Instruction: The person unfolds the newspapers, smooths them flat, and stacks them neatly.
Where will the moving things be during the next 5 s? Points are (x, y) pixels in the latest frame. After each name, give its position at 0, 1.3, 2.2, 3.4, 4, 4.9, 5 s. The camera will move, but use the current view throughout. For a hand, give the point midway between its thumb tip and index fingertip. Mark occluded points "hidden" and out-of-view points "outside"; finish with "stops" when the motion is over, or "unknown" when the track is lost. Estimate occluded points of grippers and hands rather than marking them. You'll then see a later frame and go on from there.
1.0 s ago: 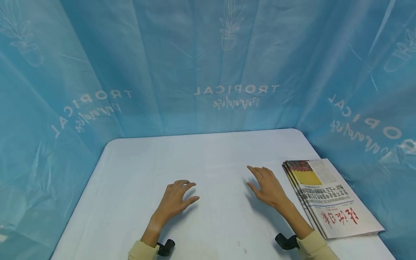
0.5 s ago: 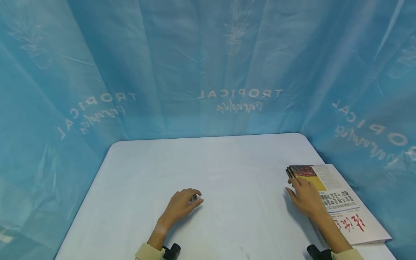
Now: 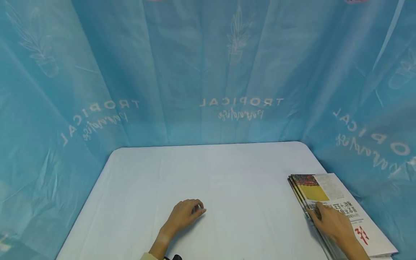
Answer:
Chinese newspaper with red masthead: (341, 209) (314, 208) (269, 211) (225, 212) (215, 213) stops
left hand: (205, 211) (206, 210) (216, 200) (198, 195) (191, 196) (194, 183) (194, 184)
right hand: (314, 214) (296, 218) (246, 218) (207, 221) (227, 214) unknown

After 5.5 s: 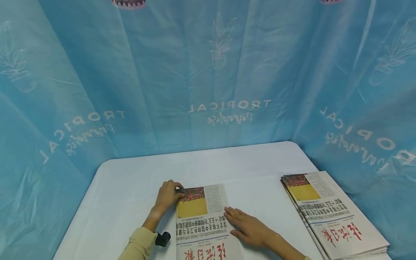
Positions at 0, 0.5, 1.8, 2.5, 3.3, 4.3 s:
Chinese newspaper with red masthead: (206, 222) (207, 221) (207, 224) (198, 228) (198, 225) (203, 225)
left hand: (185, 192) (185, 192) (179, 195) (170, 208) (158, 203) (153, 212)
right hand: (228, 223) (229, 223) (225, 226) (227, 224) (245, 220) (249, 220)

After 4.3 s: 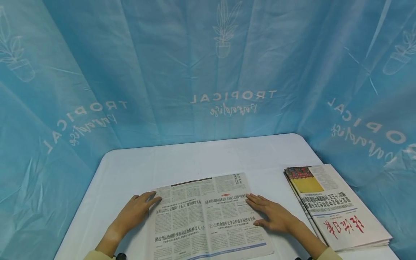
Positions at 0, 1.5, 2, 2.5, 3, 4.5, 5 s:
right hand: (251, 212) (249, 204) (251, 206) (250, 205) (251, 204) (247, 200) (245, 200)

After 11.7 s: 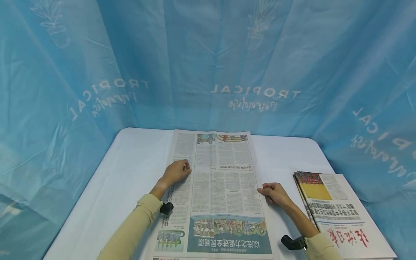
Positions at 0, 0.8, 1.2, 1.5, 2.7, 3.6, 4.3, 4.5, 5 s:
Chinese newspaper with red masthead: (213, 185) (214, 185) (211, 184) (210, 184) (213, 187) (211, 187) (203, 188) (201, 187) (199, 187)
left hand: (191, 171) (239, 168) (245, 168) (246, 168) (202, 151) (174, 168) (156, 174) (150, 175) (135, 179)
right hand: (259, 191) (258, 191) (256, 190) (254, 190) (257, 186) (257, 185) (260, 185) (261, 185) (268, 187)

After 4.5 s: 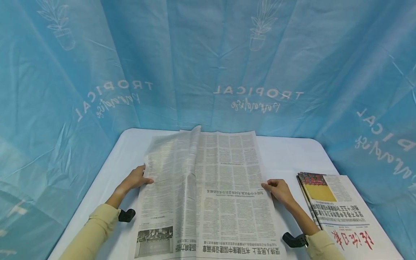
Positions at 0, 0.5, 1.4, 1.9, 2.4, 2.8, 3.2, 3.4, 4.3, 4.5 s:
Chinese newspaper with red masthead: (203, 188) (201, 188) (191, 188) (192, 187) (194, 185) stops
left hand: (153, 175) (138, 180) (119, 175) (107, 173) (103, 171) (103, 171) (104, 171) (105, 173) (121, 167) (144, 168)
right hand: (264, 186) (271, 188) (278, 189) (285, 189) (289, 189) (293, 191) stops

